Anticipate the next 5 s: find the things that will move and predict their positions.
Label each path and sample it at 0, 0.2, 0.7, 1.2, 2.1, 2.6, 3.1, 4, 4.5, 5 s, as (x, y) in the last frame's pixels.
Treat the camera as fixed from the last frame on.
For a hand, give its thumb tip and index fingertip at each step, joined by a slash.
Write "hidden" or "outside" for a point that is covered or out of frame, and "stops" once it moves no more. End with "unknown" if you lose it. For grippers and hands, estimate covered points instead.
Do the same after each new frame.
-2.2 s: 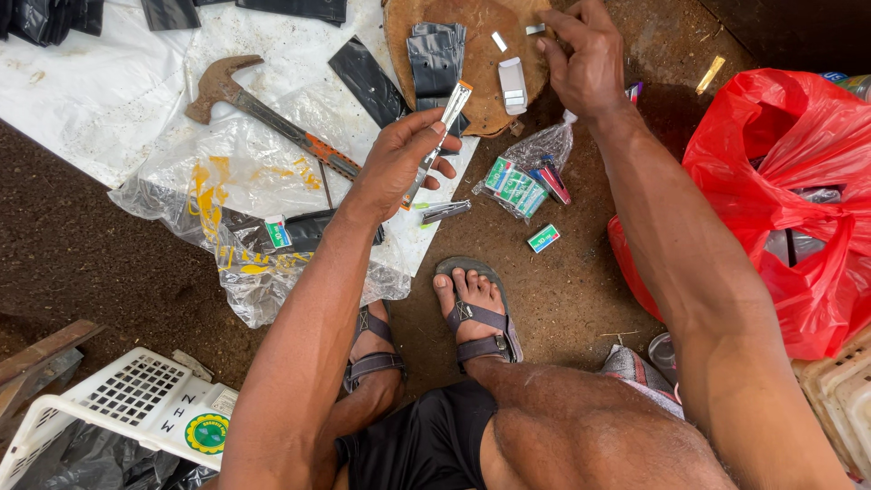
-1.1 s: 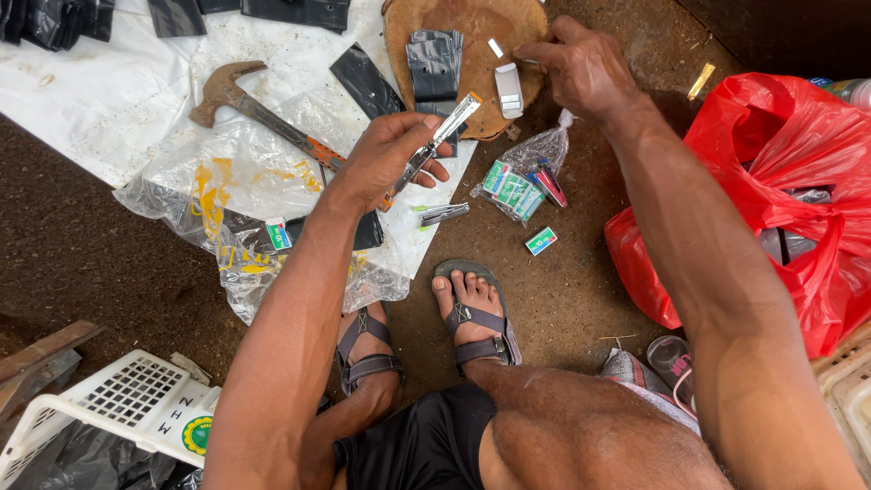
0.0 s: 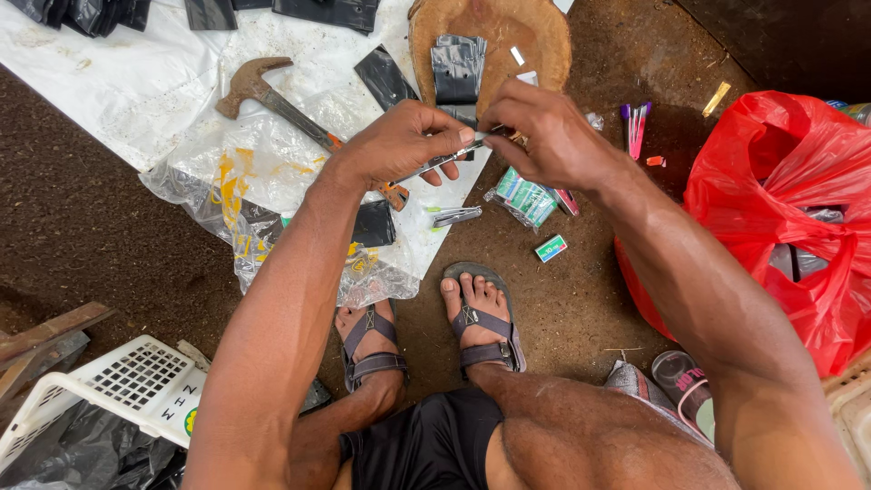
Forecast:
metal stapler with orange tips: (442, 159) (443, 162) (451, 163) (472, 147) (519, 114) (526, 119) (518, 110) (488, 140) (496, 146) (456, 167)
left hand: (472, 136)/(470, 149) (473, 142)/(471, 153) (472, 149)/(470, 156) (467, 162)/(475, 137) (480, 142)/(507, 100) (487, 149)/(516, 117) (488, 139)/(522, 111) (490, 132)/(503, 143) (493, 151)/(507, 154) (474, 146)/(466, 166)
right hand: (491, 142)/(491, 130) (487, 153)/(486, 139) (494, 153)/(490, 139) (493, 149)/(493, 116) (548, 90)/(501, 103) (567, 85)/(510, 102) (580, 73)/(511, 101) (581, 73)/(557, 49) (550, 104)/(553, 64) (490, 158)/(474, 146)

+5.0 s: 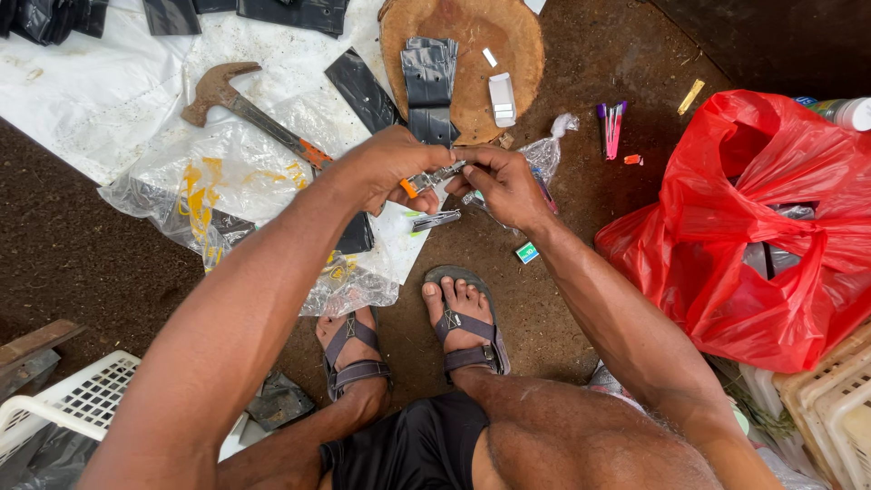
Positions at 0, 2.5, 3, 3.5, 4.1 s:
metal stapler with lime-green tips: (434, 220) (434, 220) (422, 233) (483, 177) (489, 183)
right hand: (468, 168)/(452, 156) (443, 141)/(444, 141) (433, 235)/(428, 219) (480, 192)/(488, 179) (488, 199)/(495, 183)

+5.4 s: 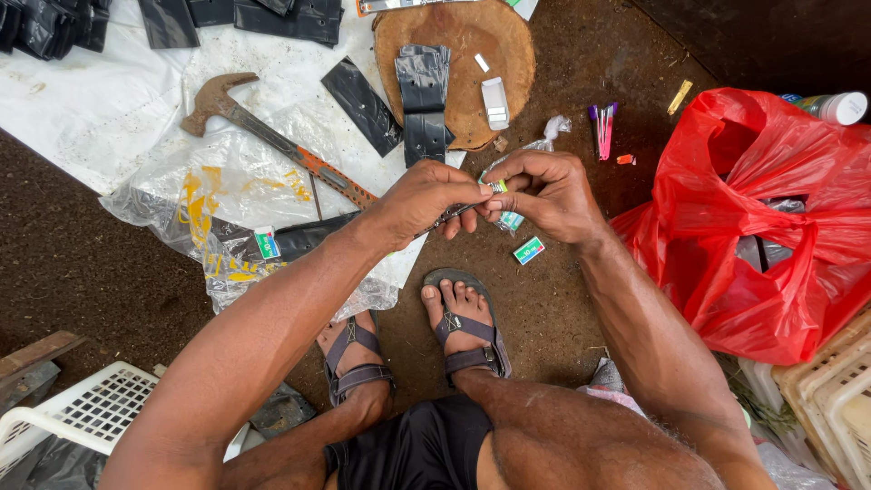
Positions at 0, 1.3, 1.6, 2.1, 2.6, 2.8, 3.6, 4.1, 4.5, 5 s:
metal stapler with lime-green tips: (463, 207) (427, 179) (423, 174) (422, 160) (408, 162) (408, 163) (407, 164) (406, 178) (404, 176) (423, 179)
small strip of staples: (482, 63) hidden hidden (498, 51) (503, 56) (505, 57) (496, 55) (449, 152) (446, 153) hidden
left hand: (486, 189)/(489, 211) (431, 188)/(440, 177) (428, 183)/(437, 167) (426, 169)/(432, 153) (422, 147)/(429, 142) (420, 146)/(428, 145) (417, 147)/(429, 142) (435, 150)/(444, 159) (433, 150)/(443, 157) (422, 174)/(385, 200)
right hand: (493, 200)/(489, 182) (479, 52)/(484, 37) (483, 48)/(478, 37) (510, 49)/(507, 41) (513, 55)/(495, 42) (506, 62)/(509, 39) (499, 65)/(503, 58) (456, 162)/(453, 144) (460, 163)/(450, 145) (431, 188)/(425, 173)

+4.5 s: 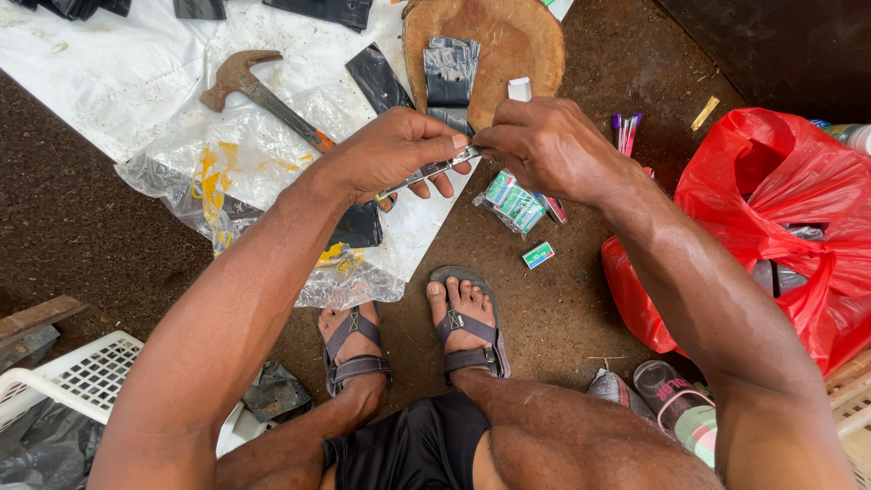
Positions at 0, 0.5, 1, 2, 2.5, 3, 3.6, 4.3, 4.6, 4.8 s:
metal stapler with lime-green tips: (433, 169) (447, 173) (455, 157) (457, 191) (457, 181) (457, 186) (491, 206) (529, 139) (513, 120) (512, 109)
folded stack of black perforated plastic bags: (449, 90) (449, 90) (449, 90) (449, 90) (449, 90) (449, 90) (449, 90) (453, 80) (460, 76) (461, 78)
left hand: (463, 145)/(470, 153) (447, 169)/(407, 193) (457, 165)/(427, 182) (458, 169)/(457, 164) (457, 158)/(452, 145) (450, 156)/(449, 162) (474, 203)/(479, 219) (436, 112)/(418, 105) (453, 121)/(439, 106) (455, 131)/(449, 110)
right hand: (489, 160)/(480, 141) (453, 185)/(448, 169) (477, 158)/(471, 142) (479, 235)/(457, 190) (460, 231)/(460, 181) (465, 236)/(465, 187) (479, 215)/(485, 204) (498, 150)/(501, 141) (482, 118)/(488, 114) (481, 117)/(496, 104)

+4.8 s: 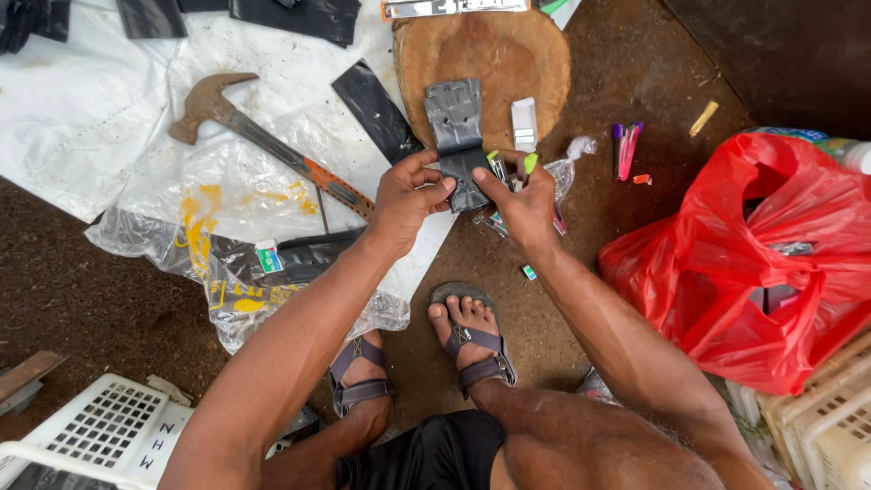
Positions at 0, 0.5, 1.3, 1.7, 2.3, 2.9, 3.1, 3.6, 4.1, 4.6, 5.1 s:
metal stapler with lime-green tips: (512, 169) (519, 184) (602, 276) (694, 397) (789, 317) (776, 381) (635, 346) (516, 318) (528, 406) (508, 436) outside
folded stack of black perforated plastic bags: (460, 144) (459, 197) (456, 313) (490, 443) (491, 377) (422, 405) (351, 385) outside hidden hidden hidden
left hand: (451, 187)/(443, 159) (451, 191)/(426, 163) (439, 304)/(436, 239) (436, 412)/(510, 325) (409, 419)/(458, 321) (386, 423)/(363, 342) unknown
right hand: (479, 177)/(494, 160) (486, 199)/(490, 187) (509, 293)/(528, 267) (545, 419)/(570, 386) (573, 348)/(636, 318) (536, 372)/(544, 363) (490, 365)/(507, 316) (492, 325)/(511, 318) (487, 405)/(533, 394) (460, 429)/(507, 425) outside/(594, 412)

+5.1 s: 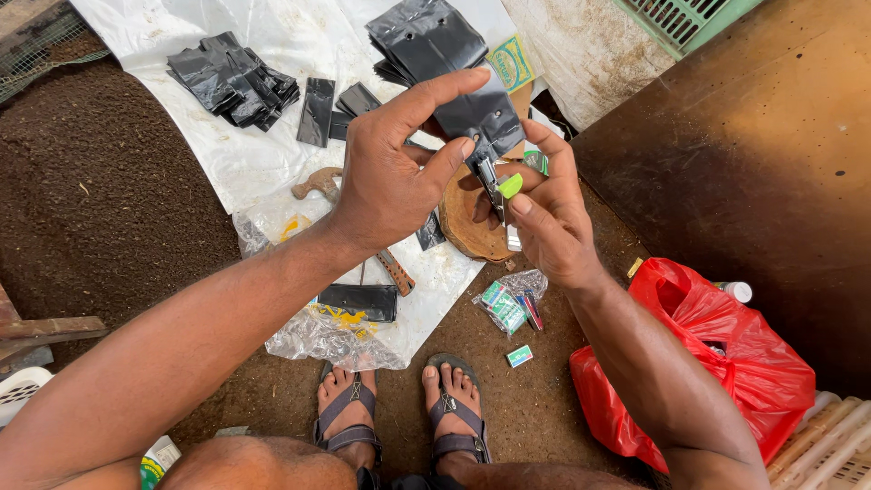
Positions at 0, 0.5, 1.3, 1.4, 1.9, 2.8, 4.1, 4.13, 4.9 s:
metal stapler with lime-green tips: (498, 189) (509, 214) (505, 198) (505, 199) (504, 197) (506, 185) (589, 198) (589, 198) (533, 205)
folded stack of black perforated plastic bags: (480, 114) (493, 127) (489, 127) (490, 132) (494, 137) (501, 144) (504, 191) (506, 187) (489, 136)
left hand: (468, 141)/(482, 71) (475, 151)/(499, 86) (475, 149)/(495, 91) (476, 150)/(495, 90) (479, 156)/(500, 100) (480, 160)/(500, 105) (487, 154)/(514, 150) (486, 157)/(514, 150) (492, 151)/(488, 79)
right hand: (515, 199)/(526, 124) (566, 241)/(492, 170) (539, 199)/(502, 183) (536, 200)/(502, 185) (528, 203)/(503, 188) (511, 190)/(498, 174) (542, 186)/(546, 193) (543, 183)/(549, 191) (561, 197)/(523, 188)

